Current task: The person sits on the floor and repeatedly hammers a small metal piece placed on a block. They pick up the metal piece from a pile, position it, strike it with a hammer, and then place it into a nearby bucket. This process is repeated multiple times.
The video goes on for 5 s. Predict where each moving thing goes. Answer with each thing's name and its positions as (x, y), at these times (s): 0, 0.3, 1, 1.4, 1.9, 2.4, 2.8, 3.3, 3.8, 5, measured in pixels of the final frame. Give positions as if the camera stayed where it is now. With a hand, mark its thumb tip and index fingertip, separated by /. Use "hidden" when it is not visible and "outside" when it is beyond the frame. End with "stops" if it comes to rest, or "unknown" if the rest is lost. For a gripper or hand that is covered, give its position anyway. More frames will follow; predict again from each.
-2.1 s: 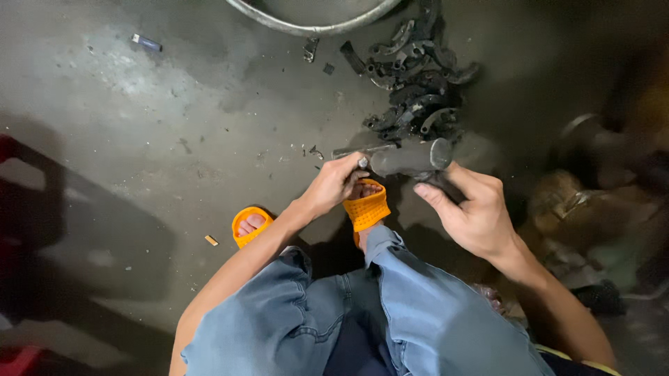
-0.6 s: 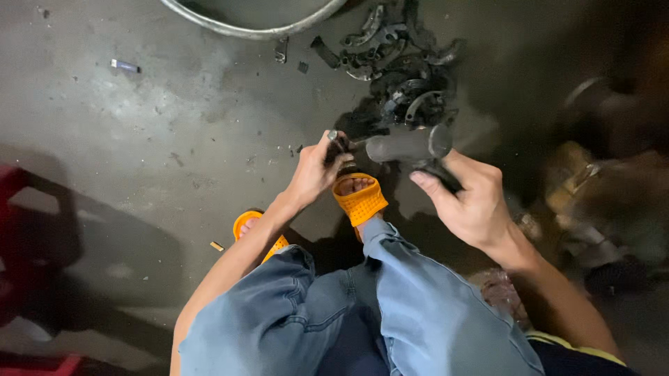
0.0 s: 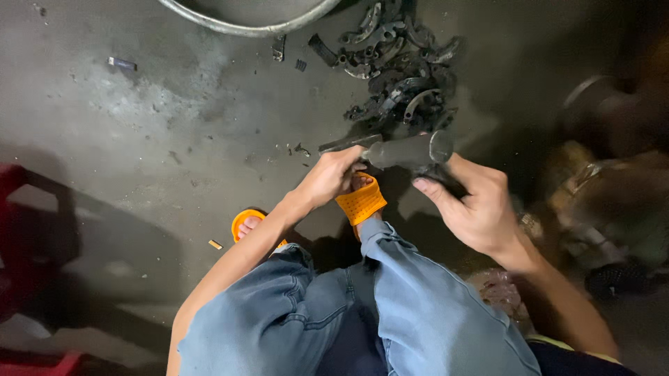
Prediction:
steel hammer: (412, 153) (398, 151) (393, 157) (391, 166) (434, 177) (425, 161) (423, 156) (391, 163) (418, 137) (331, 124)
steel chisel rod: (362, 158) hidden hidden hidden (314, 165) (353, 154) (360, 157) (369, 160) (376, 162) hidden
left hand: (356, 164)/(354, 168) (362, 177)/(355, 173) (360, 180)/(353, 170) (355, 182)/(356, 170) (329, 174)/(326, 173) (367, 160)/(363, 158) (364, 161)/(365, 164) (367, 174)/(361, 173) (363, 178)/(364, 172) (348, 156)/(351, 153)
right hand: (423, 176)/(419, 171) (403, 175)/(404, 145) (399, 181)/(402, 164) (396, 185)/(397, 163) (437, 199)/(438, 201) (430, 185)/(434, 193) (430, 180)/(430, 188) (404, 181)/(403, 156) (427, 168)/(430, 161) (355, 144)/(339, 109)

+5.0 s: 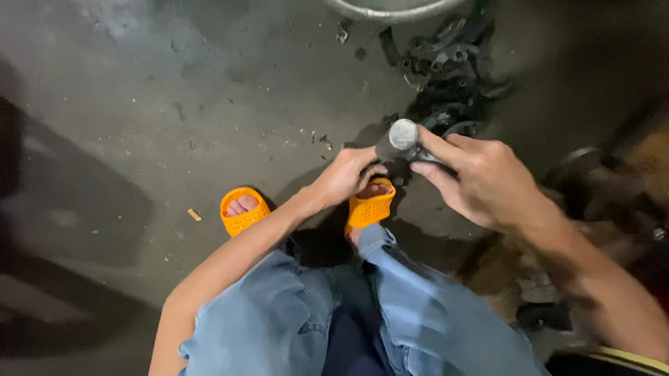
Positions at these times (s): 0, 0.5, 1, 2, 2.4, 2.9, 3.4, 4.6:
steel hammer: (398, 141) (504, 111) (417, 168) (474, 154) (439, 152) (525, 137) (458, 135) (461, 157)
left hand: (380, 165)/(386, 164) (372, 167)/(371, 170) (381, 172)/(378, 171) (386, 170)/(385, 169) (392, 178)/(390, 172) (367, 170)/(384, 163) (381, 172)/(387, 168) (388, 171)/(391, 163)
right hand: (418, 170)/(414, 128) (501, 152)/(536, 167) (425, 191)/(428, 161) (478, 187)/(476, 183) (444, 186)/(443, 160) (518, 169)/(530, 171) (470, 170)/(466, 134) (461, 189)/(467, 182)

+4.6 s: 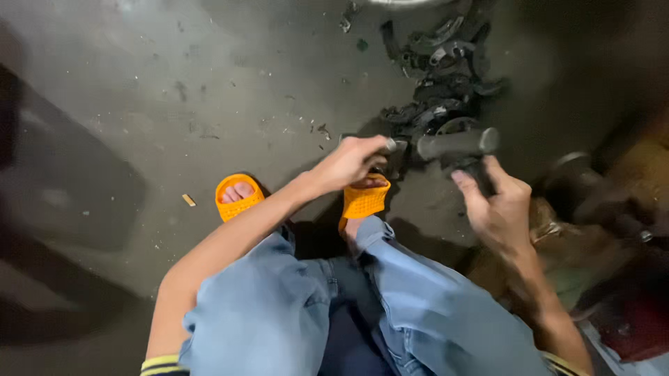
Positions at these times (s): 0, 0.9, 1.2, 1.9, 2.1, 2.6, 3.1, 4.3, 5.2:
steel hammer: (458, 145) (375, 132) (429, 96) (444, 95) (408, 108) (343, 140) (467, 260) (464, 196) (466, 193)
steel chisel rod: (388, 146) (372, 146) (367, 146) (337, 137) (267, 108) (255, 100) (263, 113) stops
curved metal brake shoe: hidden hidden (363, 169) (363, 169) (363, 169) (363, 169) (374, 160) (339, 242) outside
left hand: (386, 162)/(390, 154) (355, 159)/(355, 161) (347, 159)/(351, 158) (350, 150)/(343, 151) (282, 122)/(263, 122) (253, 115)/(241, 105) (369, 160)/(366, 152) (344, 243)/(331, 239) outside
right hand: (457, 177)/(464, 171) (388, 161)/(387, 127) (412, 136)/(455, 162) (441, 135)/(449, 128) (404, 140)/(406, 145) (343, 164)/(346, 165) (449, 262)/(465, 259) (454, 211)/(468, 195) (460, 213)/(469, 195)

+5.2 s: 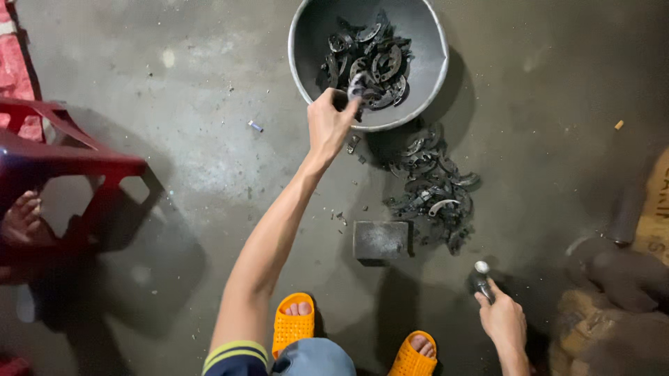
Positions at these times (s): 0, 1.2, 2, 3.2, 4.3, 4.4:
curved metal brake shoe: (353, 92) (333, 43) hidden hidden hidden hidden
curved metal brake shoe: hidden hidden (382, 176) (324, 96) (333, 89) (333, 89)
curved metal brake shoe: hidden hidden hidden hidden (405, 160) (392, 167)
left hand: (358, 96)/(349, 107) (333, 38)/(307, 29) (375, 184)/(377, 180) (342, 116)/(327, 114) (409, 164)/(403, 162) (400, 171)/(398, 167)
right hand: (480, 295)/(486, 278) (480, 300)/(488, 286) (477, 304)/(488, 289) (477, 301)/(488, 287) (479, 308)/(489, 294) (479, 307)/(491, 295)

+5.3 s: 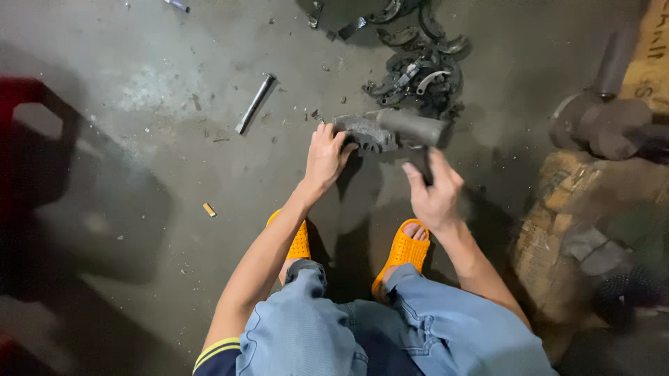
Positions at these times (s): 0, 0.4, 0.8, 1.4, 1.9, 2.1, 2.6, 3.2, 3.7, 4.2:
steel hammer: (414, 128) (413, 111) (425, 97) (409, 117) (446, 119) (378, 127) (393, 123) (412, 125) (449, 133) (435, 140)
left hand: (354, 148)/(344, 141) (354, 146)/(339, 147) (357, 152)/(348, 144) (354, 148)/(337, 144) (352, 150)/(335, 150) (352, 151)/(338, 150) (350, 149)/(333, 153) (350, 151)/(333, 154) (349, 153)/(335, 154) (345, 153)/(329, 158)
right hand: (406, 163)/(414, 150) (410, 152)/(429, 130) (417, 144)/(431, 120) (399, 153)/(414, 133) (425, 155)/(436, 163) (388, 160)/(394, 134) (395, 156)/(403, 130) (408, 162)/(419, 151) (421, 167)/(435, 167) (410, 159)/(421, 176)

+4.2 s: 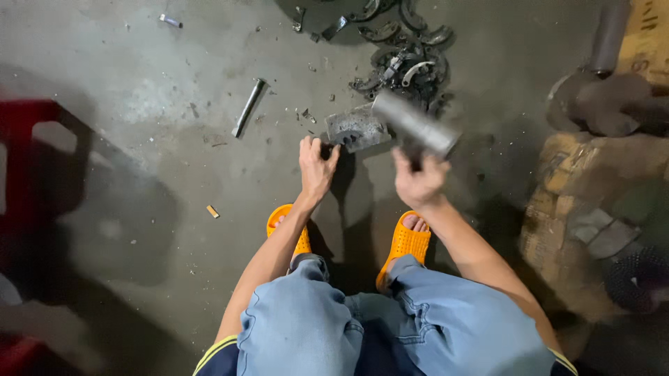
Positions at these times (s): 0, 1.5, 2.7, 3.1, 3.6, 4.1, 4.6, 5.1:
steel hammer: (415, 124) (372, 133) (400, 120) (463, 168) (474, 194) (471, 198) (472, 197) (411, 172)
curved metal brake shoe: (342, 139) (341, 128) (338, 131) (320, 147) outside hidden hidden hidden
curved metal brake shoe: hidden hidden hidden hidden (368, 76) (363, 84) (366, 81) (323, 86)
left hand: (338, 148)/(322, 153) (347, 149)/(342, 141) (341, 148)/(337, 140) (319, 153)/(318, 146) (310, 1)/outside (337, 90)/(347, 82) (345, 87)/(352, 77) (311, 85)/(309, 84)
right hand: (392, 146)/(405, 161) (379, 156)/(384, 142) (398, 150)/(404, 142) (453, 190)/(471, 179) (462, 215)/(478, 202) (459, 218)/(475, 208) (458, 217)/(476, 206) (407, 198)/(408, 188)

